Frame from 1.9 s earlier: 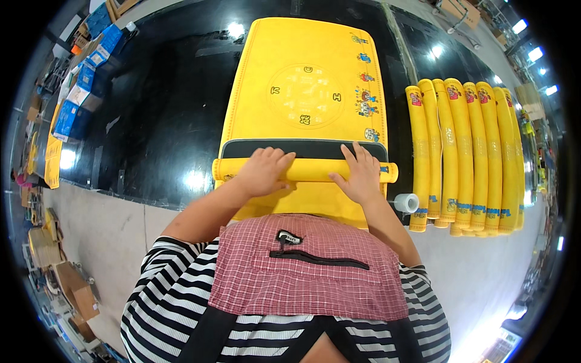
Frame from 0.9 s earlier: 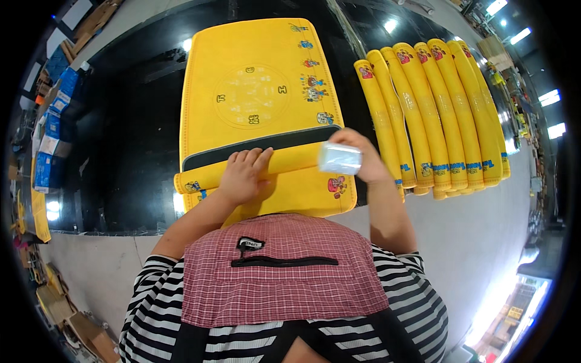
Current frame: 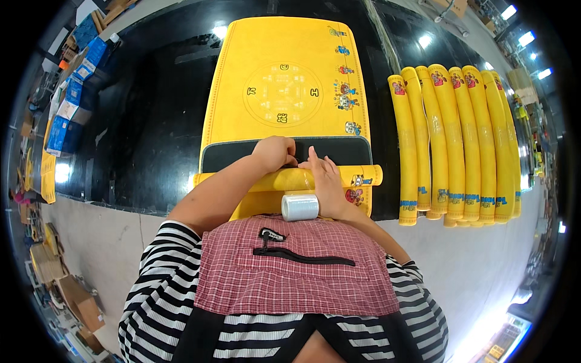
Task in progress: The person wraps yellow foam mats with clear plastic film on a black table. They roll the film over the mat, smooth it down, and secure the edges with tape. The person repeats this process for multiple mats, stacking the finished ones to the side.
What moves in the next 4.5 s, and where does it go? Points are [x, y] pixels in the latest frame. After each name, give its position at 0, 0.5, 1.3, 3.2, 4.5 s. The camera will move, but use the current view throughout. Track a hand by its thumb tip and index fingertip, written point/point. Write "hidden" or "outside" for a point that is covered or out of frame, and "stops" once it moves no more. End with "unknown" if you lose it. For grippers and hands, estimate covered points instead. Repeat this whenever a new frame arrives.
rolled yellow foam mat: [287, 179] [281, 155] [281, 107] [290, 90] [512, 121]
roll of clear plastic film: [300, 207] [292, 149] [297, 91] [311, 168] [485, 191]
left hand: [292, 158]/[290, 151] [266, 178]/[272, 156] [280, 119]/[278, 98] [292, 102]/[282, 85] [255, 195]/[256, 177]
right hand: [295, 190]/[313, 146] [291, 146]/[291, 111] [290, 96]/[288, 89] [304, 163]/[300, 155] [483, 187]/[494, 173]

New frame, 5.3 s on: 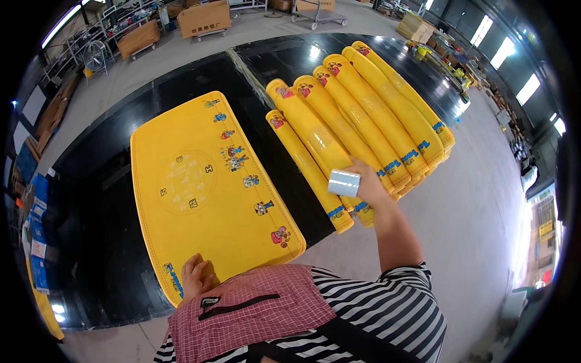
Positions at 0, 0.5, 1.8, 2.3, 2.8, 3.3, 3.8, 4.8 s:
rolled yellow foam mat: [320, 142] [311, 154] [306, 147] [312, 147] [312, 154] stops
roll of clear plastic film: [344, 183] [324, 184] [300, 203] stops
flat yellow mat with black backing: [205, 195] [205, 195] [205, 195] [205, 195] [200, 200] [201, 199] [203, 198] [132, 97]
left hand: [210, 278]/[206, 264] [207, 282]/[196, 267] [182, 286]/[170, 276] [182, 286]/[169, 277] [167, 284]/[161, 279] [174, 286]/[169, 278] [174, 287]/[170, 280] unknown
right hand: [340, 185]/[337, 174] [330, 182]/[327, 175] [312, 162]/[311, 135] [324, 162]/[323, 148] [298, 204]/[294, 194] [296, 234]/[301, 214] [294, 235]/[302, 222] [336, 9]/outside

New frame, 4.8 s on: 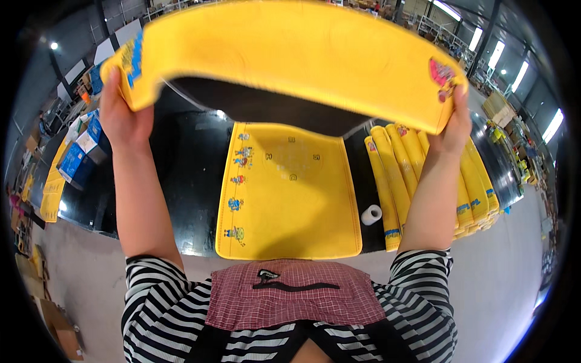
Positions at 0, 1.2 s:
flat yellow mat with black backing: [286, 68] [289, 171]
left hand: [111, 71]/[126, 52] [226, 237]/[221, 225]
right hand: [458, 86]/[446, 68] [346, 243]/[353, 230]

